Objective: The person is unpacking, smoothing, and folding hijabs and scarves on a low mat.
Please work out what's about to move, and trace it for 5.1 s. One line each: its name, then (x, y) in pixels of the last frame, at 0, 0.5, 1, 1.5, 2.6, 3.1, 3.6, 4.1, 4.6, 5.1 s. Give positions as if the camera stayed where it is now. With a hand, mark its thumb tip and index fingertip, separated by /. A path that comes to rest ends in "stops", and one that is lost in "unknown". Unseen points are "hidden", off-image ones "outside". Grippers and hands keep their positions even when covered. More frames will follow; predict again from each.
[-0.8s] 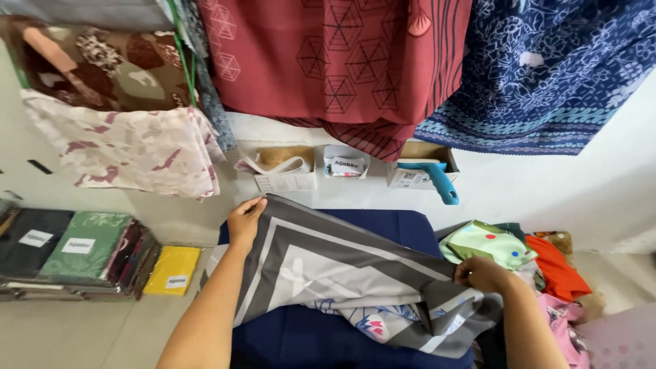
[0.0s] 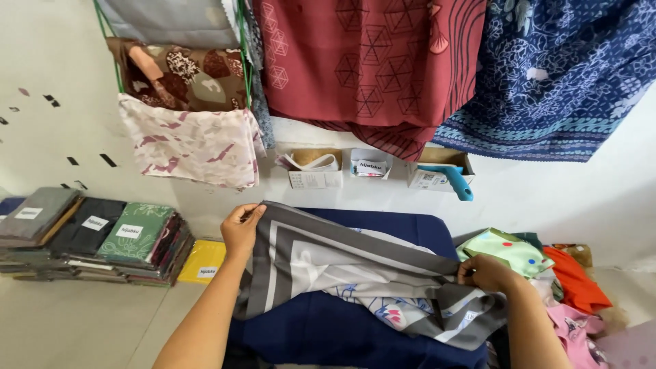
grey bordered floral scarf: (359, 277) (355, 274) (356, 275) (348, 277) (299, 251) (264, 279) (384, 337) (409, 344) (379, 345) (343, 361)
left hand: (264, 206)/(259, 206) (246, 201)/(245, 205) (229, 198)/(230, 201) (363, 260)/(368, 248) (131, 228)/(129, 224) outside/(83, 355) outside/(272, 357) (413, 315)/(378, 286) (286, 329)/(290, 323) (237, 284)/(237, 278)
right hand: (461, 281)/(460, 284) (451, 277)/(453, 278) (430, 260)/(434, 261) (383, 265)/(388, 270) (474, 188)/(468, 194) (447, 114)/(446, 121) (425, 251)/(410, 236) (416, 273)/(389, 244) (468, 250)/(462, 214) (520, 256)/(524, 210)

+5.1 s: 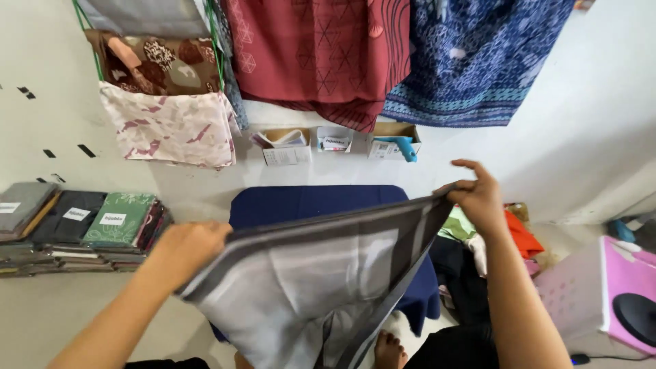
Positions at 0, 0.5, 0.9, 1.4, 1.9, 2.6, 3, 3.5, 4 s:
grey bordered floral scarf: (313, 282) (322, 255) (326, 258) (327, 241) (320, 235) (321, 232) (328, 240) (322, 253) (322, 253)
blue-handled lint roller: (402, 145) (402, 145) (402, 145) (402, 145) (402, 145) (402, 145) (402, 145) (395, 142) (407, 127)
left hand: (223, 239)/(222, 235) (132, 97)/(125, 96) (160, 166)/(156, 157) (237, 189)/(235, 186) (246, 188)/(244, 186) (285, 200)/(282, 188) (278, 219)/(278, 204) (223, 200)/(209, 194) (221, 225)/(213, 215)
right hand: (450, 198)/(451, 162) (612, 114)/(651, 62) (541, 164)/(547, 148) (431, 197)/(430, 192) (412, 190)/(410, 187) (364, 200)/(365, 191) (387, 213)/(394, 199) (399, 137)/(407, 134) (411, 150)/(415, 130)

